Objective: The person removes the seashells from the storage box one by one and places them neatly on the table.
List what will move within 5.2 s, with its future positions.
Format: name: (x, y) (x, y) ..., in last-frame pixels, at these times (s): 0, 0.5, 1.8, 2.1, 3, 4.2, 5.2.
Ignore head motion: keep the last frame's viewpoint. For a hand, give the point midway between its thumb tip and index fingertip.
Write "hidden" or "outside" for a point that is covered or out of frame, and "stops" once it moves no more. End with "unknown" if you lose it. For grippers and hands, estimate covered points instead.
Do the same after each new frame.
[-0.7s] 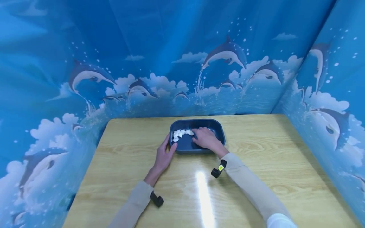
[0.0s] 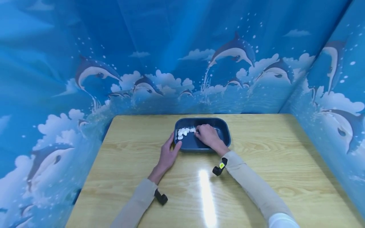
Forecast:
small white seashell: (197, 131) (197, 135) (194, 134) (195, 136) (196, 137) (195, 137) (196, 140)
right hand: (195, 133) (200, 135) (193, 135) (194, 137) (197, 137) (197, 137) (196, 141)

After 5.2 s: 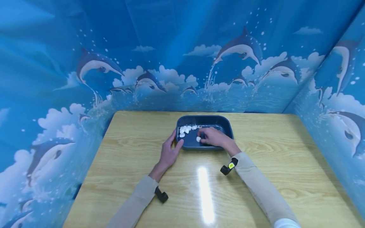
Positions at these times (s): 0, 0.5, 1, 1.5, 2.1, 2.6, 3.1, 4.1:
small white seashell: (198, 139) (199, 139) (200, 139) (198, 137) (188, 164) (187, 166) stops
right hand: (198, 140) (198, 140) (200, 139) (198, 138) (188, 165) (186, 167) (185, 165) (189, 163)

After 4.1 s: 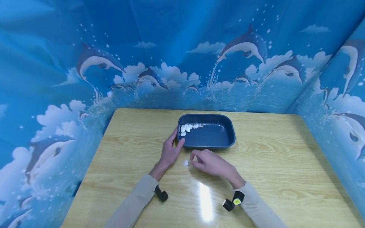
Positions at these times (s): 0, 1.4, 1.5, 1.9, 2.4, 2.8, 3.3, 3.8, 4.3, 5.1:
small white seashell: (196, 126) (195, 127) (195, 130) (195, 132) (194, 133) (196, 133) stops
right hand: (190, 163) (194, 129) (195, 130) (197, 131) (193, 133) (195, 133) stops

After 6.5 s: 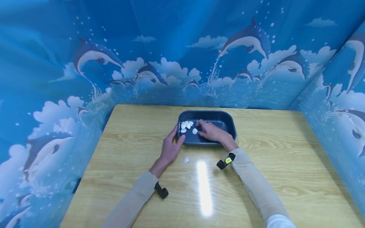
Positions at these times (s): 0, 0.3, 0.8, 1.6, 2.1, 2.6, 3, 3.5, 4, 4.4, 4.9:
small white seashell: (195, 131) (195, 132) (195, 133) (197, 130) (199, 133) (196, 147) (196, 161) stops
right hand: (196, 130) (194, 133) (195, 133) (197, 131) (199, 134) (196, 147) (196, 162) (194, 161) (194, 161) (195, 161) (197, 139)

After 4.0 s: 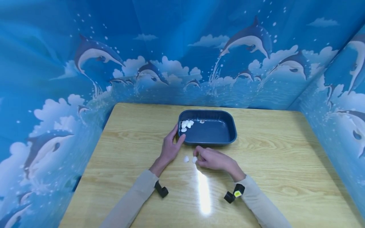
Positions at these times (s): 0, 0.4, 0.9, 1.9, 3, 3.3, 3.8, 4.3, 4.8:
small white seashell: (192, 122) (192, 122) (192, 122) (191, 124) (193, 131) (193, 131) (193, 132) (195, 131) (196, 131)
right hand: (195, 160) (196, 160) (197, 139) (192, 125) (192, 130) (192, 131) (193, 131) (194, 131) (196, 131)

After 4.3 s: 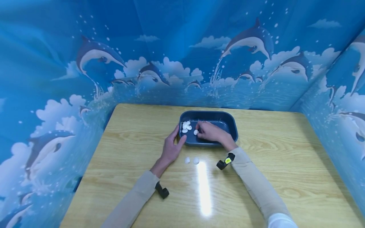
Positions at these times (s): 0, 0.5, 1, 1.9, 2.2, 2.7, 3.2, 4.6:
small white seashell: (196, 132) (197, 132) (199, 132) (203, 140) (204, 143) (207, 149) (205, 158) (204, 161)
right hand: (195, 132) (197, 132) (199, 132) (203, 141) (204, 143) (206, 149) (205, 159) (204, 162)

